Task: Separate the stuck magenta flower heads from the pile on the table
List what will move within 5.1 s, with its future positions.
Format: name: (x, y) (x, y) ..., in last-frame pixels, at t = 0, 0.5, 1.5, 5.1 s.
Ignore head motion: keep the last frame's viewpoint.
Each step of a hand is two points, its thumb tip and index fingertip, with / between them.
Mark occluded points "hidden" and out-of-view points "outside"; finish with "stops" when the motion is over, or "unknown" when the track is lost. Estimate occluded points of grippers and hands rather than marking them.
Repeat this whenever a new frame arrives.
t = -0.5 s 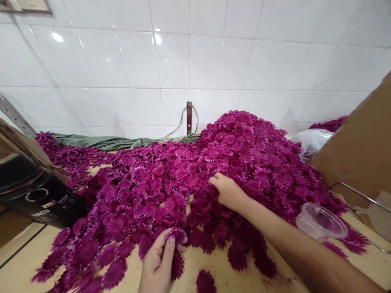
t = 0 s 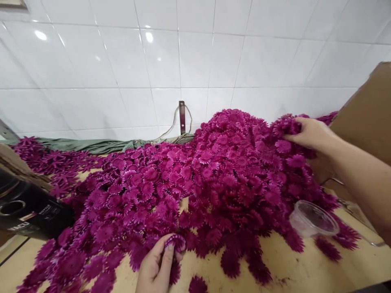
left hand: (174, 244)/(177, 238) (178, 243)/(182, 239) (176, 249)/(185, 245) unknown
right hand: (278, 136)/(283, 134) (266, 145)/(281, 137) (199, 190)/(202, 171) (187, 141)/(193, 128)

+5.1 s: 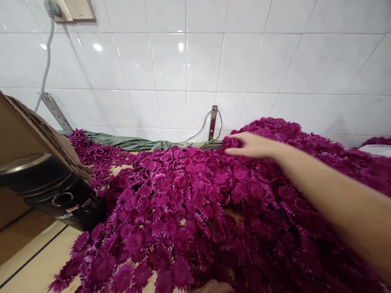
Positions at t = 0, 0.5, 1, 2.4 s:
stack of magenta flower heads: hidden hidden (232, 292) outside
right hand: (227, 151)/(231, 136) (181, 177)/(188, 171) (203, 237)/(195, 215) outside/(291, 281)

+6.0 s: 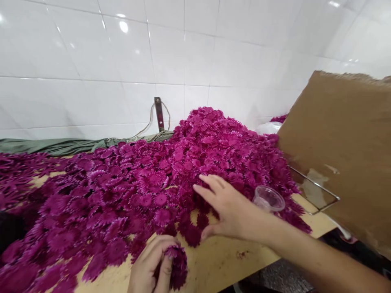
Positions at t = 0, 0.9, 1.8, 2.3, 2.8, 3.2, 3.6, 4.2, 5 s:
stack of magenta flower heads: (176, 262) (172, 240) (170, 240) (171, 242) (173, 240) (173, 241) (172, 243) (172, 242) (176, 242)
handful of magenta flower heads: hidden hidden (182, 163) (215, 129) hidden hidden hidden hidden hidden
left hand: (167, 256)/(176, 250) (165, 236)/(173, 233) (165, 235)/(172, 237) (165, 234)/(172, 239) (167, 233)/(173, 240) (167, 234)/(174, 240) (166, 234)/(172, 242) (167, 234)/(171, 245) (169, 233)/(176, 241)
right hand: (206, 229)/(198, 181) (182, 217)/(171, 210) (176, 167)/(173, 171) (205, 133)/(204, 134) unknown

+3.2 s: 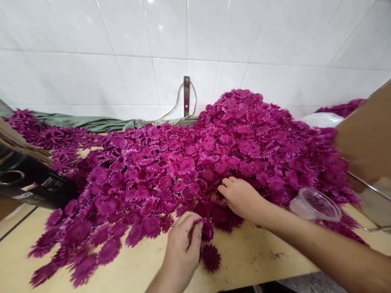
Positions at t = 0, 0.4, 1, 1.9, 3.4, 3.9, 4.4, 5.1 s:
stack of magenta flower heads: (206, 229) (205, 231) (205, 230) (208, 230) hidden hidden (203, 224) (227, 237)
handful of magenta flower heads: hidden hidden hidden hidden (215, 133) (253, 132) hidden hidden
right hand: (227, 196)/(222, 195) (226, 183)/(224, 180) (229, 170)/(218, 166) (266, 118)/(274, 101) (226, 132)/(212, 128) (253, 134)/(252, 130) (254, 129)/(257, 116) (226, 230)/(219, 233)

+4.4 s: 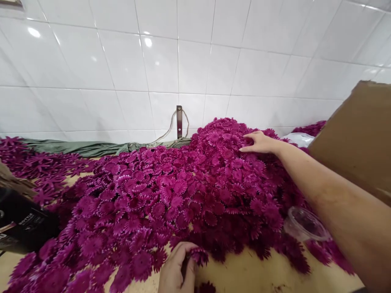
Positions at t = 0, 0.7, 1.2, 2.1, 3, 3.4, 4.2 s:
stack of magenta flower heads: (199, 256) (223, 268) (223, 252) (265, 247) (294, 228) (277, 230) (271, 214)
left hand: (194, 251)/(199, 249) (226, 265)/(223, 268) (224, 247)/(213, 262) (261, 241)/(263, 246) (301, 223)/(302, 225) (280, 229)/(285, 233) (282, 219)/(279, 214)
right hand: (241, 150)/(243, 138) (222, 260)/(215, 264) (240, 201)/(238, 183) (299, 236)/(313, 241) (311, 223)/(308, 228) (300, 219)/(297, 220) (281, 207)/(285, 213)

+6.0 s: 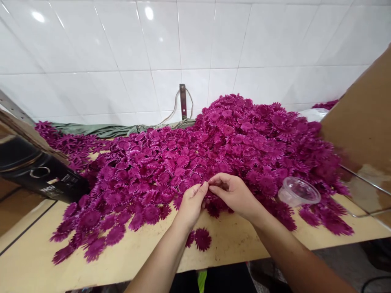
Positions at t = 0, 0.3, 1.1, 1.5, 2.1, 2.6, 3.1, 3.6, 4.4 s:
stack of magenta flower heads: (209, 192) (212, 197) (213, 198) (209, 190) (210, 192) (210, 190) (210, 191) (212, 197) (207, 182)
left hand: (210, 181)/(205, 196) (216, 192)/(213, 197) (215, 193)/(213, 199) (208, 175)/(206, 192) (215, 184)/(208, 194) (218, 186)/(208, 194) (212, 180)/(204, 195) (215, 187)/(206, 201) (210, 177)/(207, 185)
right hand: (208, 187)/(206, 186) (229, 157)/(224, 154) (226, 161)/(219, 165) (208, 187)/(202, 184) (219, 165)/(216, 158) (215, 170)/(212, 176) (209, 184)/(205, 181) (221, 157)/(222, 159) (212, 173)/(212, 178)

